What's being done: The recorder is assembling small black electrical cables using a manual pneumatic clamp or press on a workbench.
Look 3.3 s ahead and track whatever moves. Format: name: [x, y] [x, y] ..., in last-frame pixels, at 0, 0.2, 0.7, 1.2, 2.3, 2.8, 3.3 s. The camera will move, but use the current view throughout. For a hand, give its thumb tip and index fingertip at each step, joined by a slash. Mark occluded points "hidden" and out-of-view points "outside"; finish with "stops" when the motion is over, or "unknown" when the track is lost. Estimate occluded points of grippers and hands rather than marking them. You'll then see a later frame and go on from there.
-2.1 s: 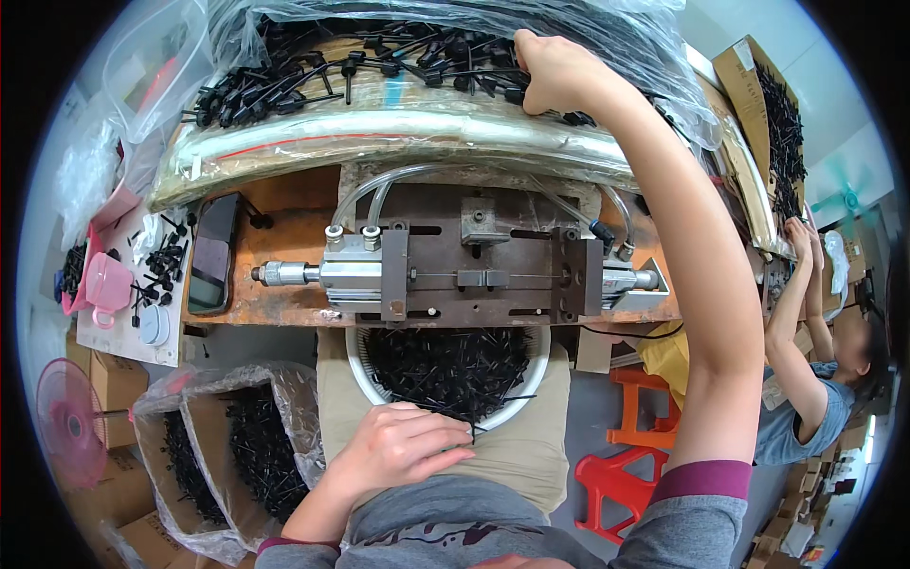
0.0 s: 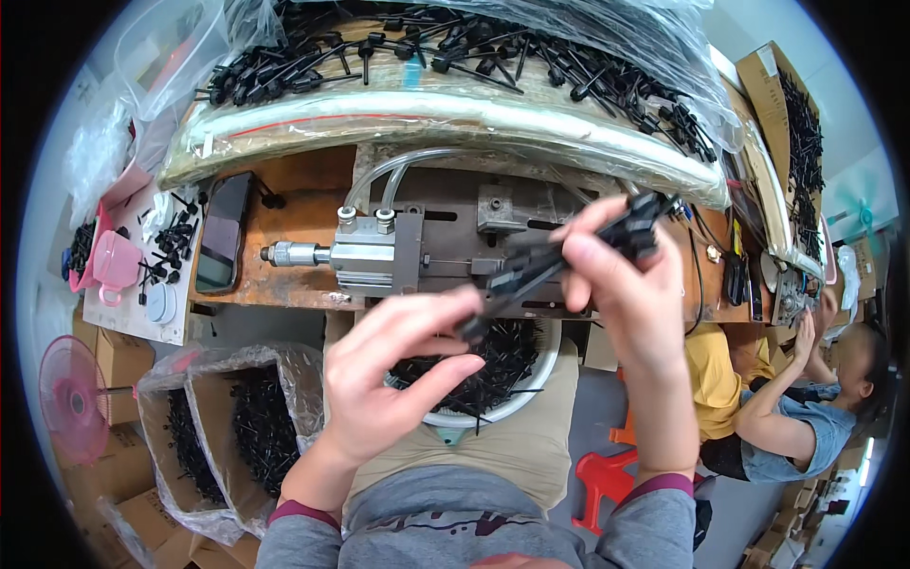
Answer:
bunch of black plastic stem parts: [597, 245] [595, 279] [619, 330] [587, 338] [578, 345] [600, 347] [591, 339]
black plastic stem part: [505, 302] [524, 364] [501, 258] [501, 256] hidden hidden hidden
left hand: [470, 359]/[466, 299] [498, 426]/[506, 388] [495, 341]/[499, 319] [494, 337]/[497, 312] [487, 351]/[504, 323] [487, 339]/[496, 313] [518, 431]/[526, 396]
right hand: [580, 232]/[578, 213] [587, 276]/[587, 261] [584, 324]/[608, 318] [567, 344]/[580, 322] [553, 337]/[568, 326] [599, 338]/[597, 333] [598, 328]/[582, 331]

